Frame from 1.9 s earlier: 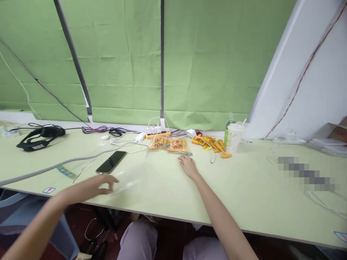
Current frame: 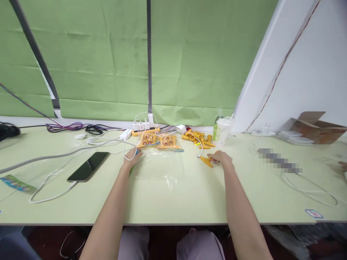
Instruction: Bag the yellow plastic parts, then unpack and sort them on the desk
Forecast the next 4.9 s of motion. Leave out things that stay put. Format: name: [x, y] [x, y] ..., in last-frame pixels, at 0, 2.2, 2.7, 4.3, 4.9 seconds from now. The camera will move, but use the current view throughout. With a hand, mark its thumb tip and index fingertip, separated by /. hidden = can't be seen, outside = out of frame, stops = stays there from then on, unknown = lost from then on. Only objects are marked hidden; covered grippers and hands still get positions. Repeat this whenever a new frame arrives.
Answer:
clear plastic bag with colorful header: [159, 169] [162, 159] [164, 191] [161, 169] [164, 169]
yellow T-shaped plastic part: [208, 161] [197, 153] [200, 155] [173, 162] [168, 160]
left hand: [141, 153]/[140, 151] [163, 143]/[165, 144] [172, 151]/[173, 145] [149, 154]/[145, 149] [153, 152]/[149, 147]
right hand: [211, 155]/[214, 159] [194, 148]/[192, 148] [200, 157]/[197, 155] [179, 162]/[177, 156] [176, 164]/[177, 159]

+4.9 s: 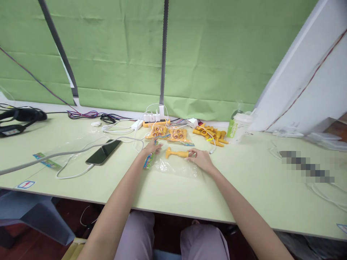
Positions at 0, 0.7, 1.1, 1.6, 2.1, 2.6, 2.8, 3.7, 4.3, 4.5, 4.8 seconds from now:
yellow T-shaped plastic part: [178, 153] [173, 150] [171, 152] [167, 150] stops
yellow T-shaped plastic part: hidden hidden hidden [219, 141] [219, 149] [228, 176] [228, 176] [208, 155] [179, 162] [177, 162] [174, 162]
left hand: [163, 145]/[159, 139] [168, 151]/[164, 147] [164, 155]/[159, 143] [162, 150]/[158, 142] [160, 149]/[158, 142] [160, 150]/[157, 142] [161, 151]/[158, 143] [161, 150]/[159, 144] stops
right hand: [186, 158]/[187, 153] [181, 154]/[181, 148] [180, 159]/[178, 148] [214, 145]/[211, 139] [221, 151]/[221, 146] [237, 160]/[234, 160] [230, 171]/[233, 166] [212, 160]/[209, 155] [186, 166]/[185, 156] [189, 169]/[188, 158] [188, 167]/[188, 166]

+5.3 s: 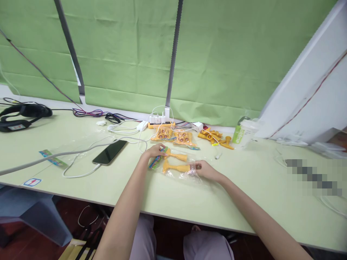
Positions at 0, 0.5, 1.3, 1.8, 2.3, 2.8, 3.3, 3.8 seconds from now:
yellow T-shaped plastic part: [176, 168] [170, 165] [170, 165] [167, 164] [165, 165] [166, 167] [167, 160] [160, 167]
right hand: [190, 172]/[187, 170] [189, 165]/[184, 163] [186, 160]/[184, 154] [181, 169]/[178, 164] [176, 171]/[174, 166] [178, 170]/[178, 173] [178, 165]/[180, 168] [170, 174]/[167, 169]

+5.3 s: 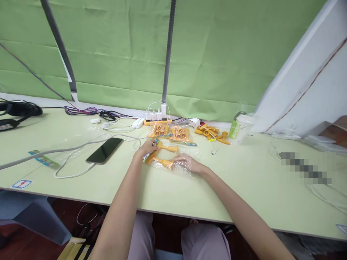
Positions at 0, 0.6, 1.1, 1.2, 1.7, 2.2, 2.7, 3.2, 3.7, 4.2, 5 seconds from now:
yellow T-shaped plastic part: [223, 138] [225, 138] [231, 150] [231, 150] [221, 149] [192, 160] [177, 153] [173, 152] stops
yellow T-shaped plastic part: hidden hidden hidden hidden hidden hidden hidden hidden [215, 135] [215, 137] [231, 156]
right hand: [177, 162]/[172, 163] [223, 145]/[222, 144] [242, 154]/[236, 152] [238, 152]/[237, 154] [226, 153]/[226, 152] [195, 160]/[195, 162] [182, 155]/[180, 153] [184, 153]/[183, 152] [218, 138]/[216, 134] [215, 140]/[216, 136] [236, 161]/[234, 156]

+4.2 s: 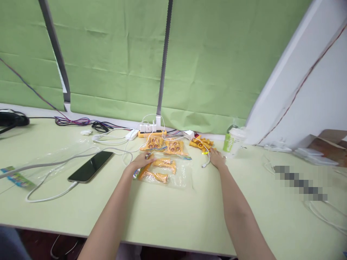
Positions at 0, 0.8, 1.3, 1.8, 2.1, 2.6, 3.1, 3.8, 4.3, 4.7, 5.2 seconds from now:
yellow T-shaped plastic part: [209, 149] [226, 169] [200, 174] [172, 170] [165, 171] [165, 171] [164, 171] [161, 174] stops
yellow T-shaped plastic part: hidden hidden hidden hidden hidden hidden hidden [204, 148] [208, 148] [216, 156] [213, 181]
right hand: [209, 152]/[210, 148] [231, 175]/[228, 170] [202, 176]/[200, 175] [176, 171]/[175, 171] [170, 171]/[167, 169] [179, 175]/[180, 176] [172, 175]/[180, 181] [179, 175]/[182, 182] [208, 151]/[207, 147] [216, 157]/[217, 157] [226, 177]/[218, 169]

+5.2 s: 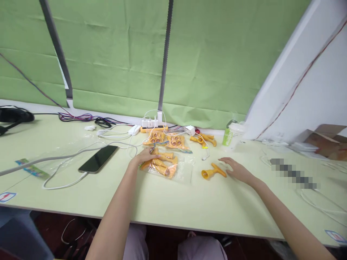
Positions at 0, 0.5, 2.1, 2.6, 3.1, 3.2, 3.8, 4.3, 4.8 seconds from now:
clear plastic bag with colorful header: [166, 166] [166, 166] [166, 164] [164, 163] [163, 162] [162, 163] [157, 162] [158, 179] [163, 179]
yellow T-shaped plastic part: [212, 172] [206, 171] [173, 159] [169, 159] [166, 157] [166, 158] [165, 156] [172, 171] [176, 171]
left hand: [160, 156]/[155, 148] [160, 156]/[155, 148] [159, 153]/[156, 148] [160, 151]/[157, 147] [161, 148]/[157, 143] [162, 148]/[159, 144] [163, 150]/[159, 150] [159, 149]/[152, 160] [162, 155]/[162, 151]
right hand: [225, 169]/[217, 162] [209, 172]/[210, 173] [178, 160]/[177, 160] [173, 161]/[171, 159] [169, 160]/[166, 158] [169, 158]/[166, 157] [180, 154]/[180, 157] [177, 161]/[180, 162] [181, 159]/[182, 150]

